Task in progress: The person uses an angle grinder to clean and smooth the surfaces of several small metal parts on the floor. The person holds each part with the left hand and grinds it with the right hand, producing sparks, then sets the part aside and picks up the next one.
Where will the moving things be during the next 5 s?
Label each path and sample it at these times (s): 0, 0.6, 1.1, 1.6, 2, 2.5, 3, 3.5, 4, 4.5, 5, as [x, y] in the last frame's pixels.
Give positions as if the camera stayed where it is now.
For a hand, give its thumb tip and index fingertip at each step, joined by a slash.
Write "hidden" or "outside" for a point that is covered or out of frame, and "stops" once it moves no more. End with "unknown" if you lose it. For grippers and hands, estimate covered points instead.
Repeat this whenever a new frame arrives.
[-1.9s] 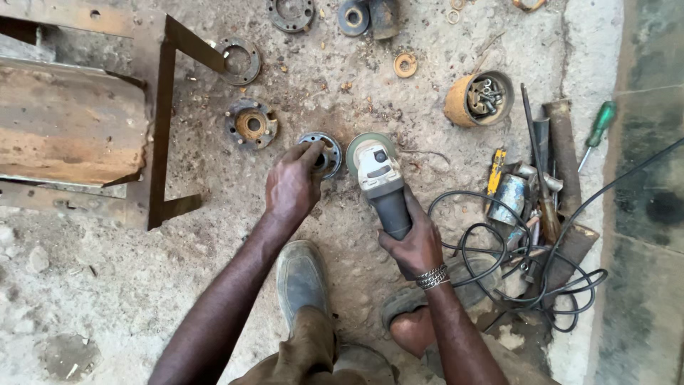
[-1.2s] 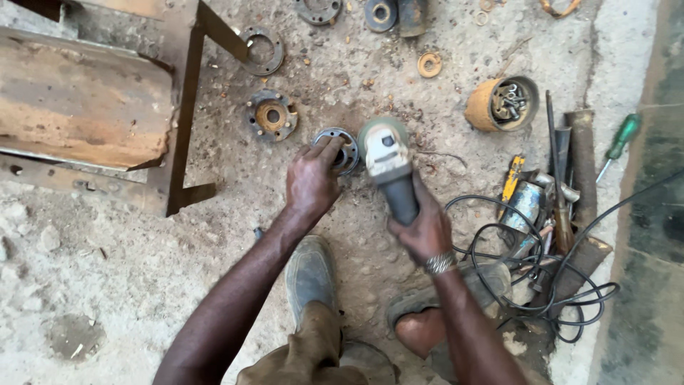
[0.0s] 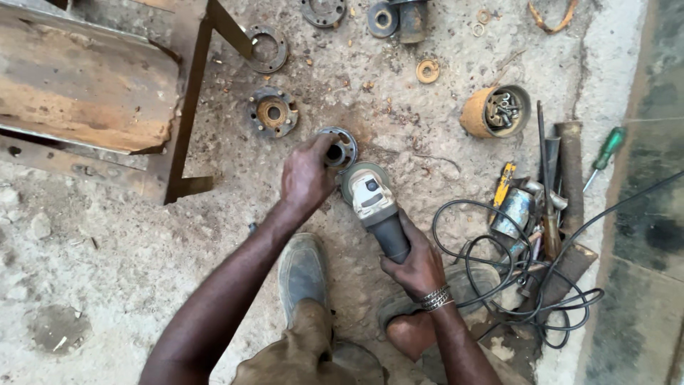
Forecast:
white and black angle grinder: [377, 212] [395, 191] [387, 193] [386, 135] [407, 168] [393, 167] [390, 175] [384, 144] [386, 139] [366, 116] [393, 177]
left hand: [328, 160]/[337, 136] [336, 158]/[339, 136] [336, 151]/[337, 134] [331, 163]/[339, 135] [330, 156]/[343, 137] [328, 160]/[345, 134] [325, 162]/[343, 135] [326, 163]/[340, 136] [332, 158]/[343, 136] [332, 160]/[344, 135] [347, 166]/[329, 134]
right hand: [382, 258]/[403, 203] [392, 240]/[420, 187] [383, 238]/[412, 187] [398, 183]/[413, 124] [400, 209]/[427, 160] [388, 211]/[417, 161] [387, 220]/[415, 166] [393, 191]/[410, 133] [397, 184]/[409, 128] [395, 161]/[387, 101] [401, 222]/[420, 166]

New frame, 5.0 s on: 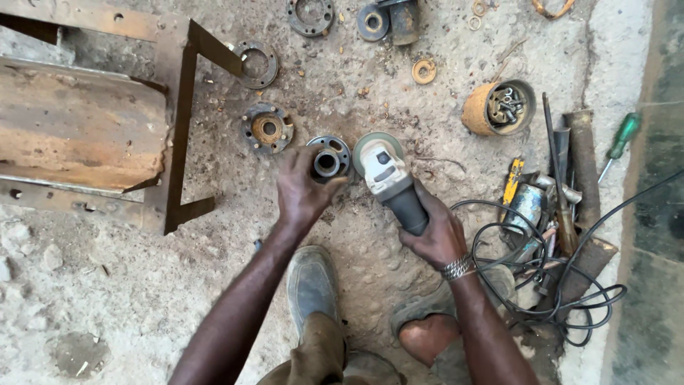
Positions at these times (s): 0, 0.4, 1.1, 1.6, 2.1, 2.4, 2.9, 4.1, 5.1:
white and black angle grinder: [391, 185] [395, 187] [385, 150] [392, 162] [380, 144] [368, 133] [394, 204] [437, 197] [382, 203]
flanged metal hub with tube neck: [327, 159] [332, 157] [334, 158] [333, 157] [331, 159] [331, 157] [335, 157] [356, 201] [318, 186]
left hand: [344, 177]/[322, 146] [331, 173]/[335, 150] [334, 169]/[339, 148] [328, 172]/[335, 147] [328, 170]/[335, 148] [327, 171]/[334, 147] [332, 173]/[337, 146] [360, 238]/[337, 179] [326, 196]/[318, 173]
right hand: [402, 230]/[419, 173] [396, 234]/[423, 183] [401, 196]/[411, 139] [416, 210]/[419, 150] [408, 190]/[406, 129] [395, 179]/[391, 121] [405, 251]/[419, 193] [416, 241]/[438, 200] [382, 247]/[406, 193]

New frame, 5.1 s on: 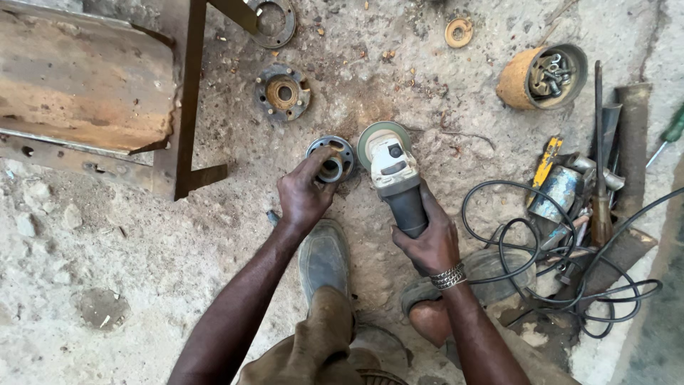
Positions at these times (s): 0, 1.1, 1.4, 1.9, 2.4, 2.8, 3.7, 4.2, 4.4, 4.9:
white and black angle grinder: [397, 183] [389, 181] [390, 195] [390, 190] [423, 175] [441, 176] [438, 175] [444, 170] [452, 168] [475, 169]
flanged metal hub with tube neck: [330, 161] [331, 162] [330, 160] [329, 161] [328, 160] [360, 178] [362, 179] [313, 15] [296, 14] [288, 12]
left hand: [338, 173]/[331, 148] [338, 173]/[330, 149] [339, 171]/[330, 148] [337, 176]/[331, 149] [334, 170]/[315, 141] [362, 210]/[335, 162] [352, 207]/[331, 155] [322, 11]/outside [296, 16]/outside outside
right hand: [394, 229]/[423, 174] [388, 226]/[418, 171] [388, 240]/[416, 185] [387, 234]/[414, 179] [403, 221]/[432, 176] [416, 219]/[444, 175] [410, 219]/[442, 173] [421, 213]/[453, 169] [426, 208]/[460, 168] [447, 206]/[479, 172]

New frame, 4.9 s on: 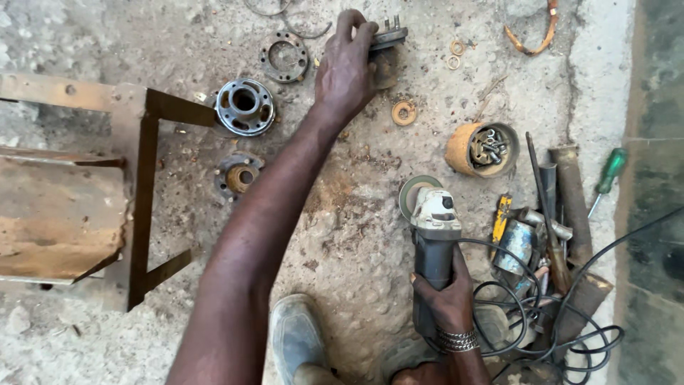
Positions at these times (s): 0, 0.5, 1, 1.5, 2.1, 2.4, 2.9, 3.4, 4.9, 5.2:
white and black angle grinder: [435, 238] [436, 238] [414, 239] [428, 242] [377, 237] [371, 242] [368, 241] [369, 246] [364, 250] [369, 248]
rusty round flange with studs: [240, 178] [240, 178] [243, 181] [308, 203] [305, 218] [305, 218] [303, 216] stops
left hand: [368, 70]/[373, 33] [314, 217]/[329, 192] [267, 194]/[210, 160] [325, 223]/[293, 180] [292, 229]/[284, 198] [285, 231]/[285, 197] [282, 229]/[285, 195] [281, 226]/[286, 192] [272, 224]/[286, 192] [274, 226]/[285, 190]
right hand: [413, 277]/[439, 241] [411, 277]/[433, 241] [393, 281]/[418, 239] [404, 281]/[429, 241] [369, 286]/[391, 234] [370, 294]/[390, 237] [367, 293]/[391, 235] [368, 296]/[389, 239] [366, 299]/[390, 244] [363, 294]/[391, 242]

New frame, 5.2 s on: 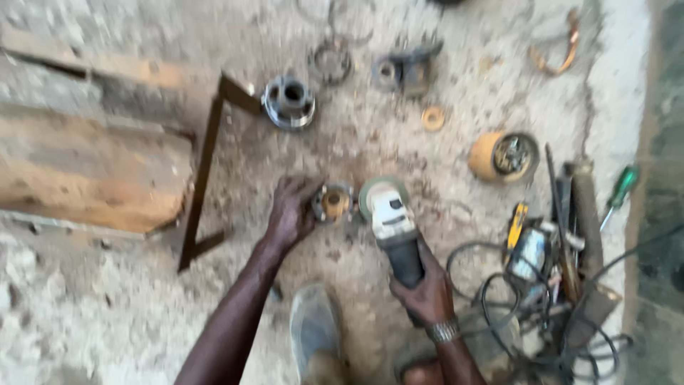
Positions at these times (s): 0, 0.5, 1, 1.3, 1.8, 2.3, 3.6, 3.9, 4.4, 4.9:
white and black angle grinder: [397, 236] [403, 221] [401, 241] [392, 240] [386, 240] [387, 240] [392, 251] [391, 234] [390, 237] [384, 231]
left hand: [309, 212]/[324, 177] [312, 219]/[306, 188] [338, 236]/[314, 189] [332, 234]/[313, 189] [330, 236]/[312, 189] [331, 235]/[312, 187] [343, 234]/[314, 187] [341, 233]/[316, 185] [322, 233]/[317, 182] [315, 237]/[320, 180]
right hand: [389, 278]/[417, 233] [394, 265]/[418, 220] [392, 285]/[419, 236] [383, 285]/[413, 239] [380, 286]/[409, 234] [382, 286]/[412, 233] [381, 292]/[409, 246] [383, 277]/[405, 235] [386, 283]/[412, 232] [389, 277]/[409, 220]

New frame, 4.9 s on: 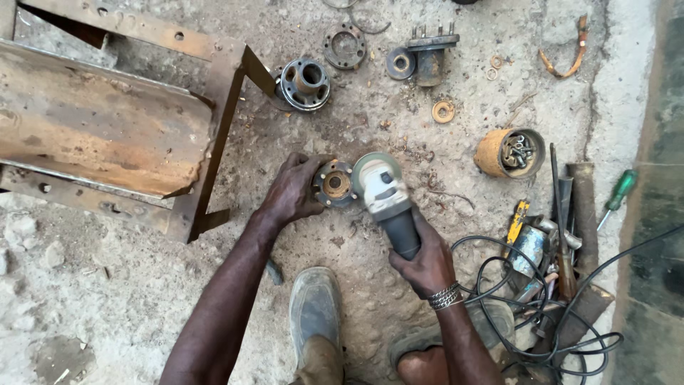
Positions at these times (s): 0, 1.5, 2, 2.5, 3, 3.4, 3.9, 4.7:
white and black angle grinder: [389, 209] [407, 220] [392, 215] [394, 216] [393, 208] [398, 217] [433, 225] [437, 228]
left hand: [320, 212]/[329, 155] [327, 186]/[326, 171] [327, 183]/[316, 180] [326, 184]/[319, 177] [328, 187]/[327, 180] [327, 187]/[324, 176] [356, 233]/[365, 171] [364, 207]/[327, 164]
right hand: [392, 253]/[414, 200] [395, 261]/[423, 217] [390, 259]/[418, 211] [401, 264]/[422, 204] [401, 260]/[420, 198] [397, 262]/[424, 209] [413, 262]/[437, 226] [415, 264]/[443, 228]

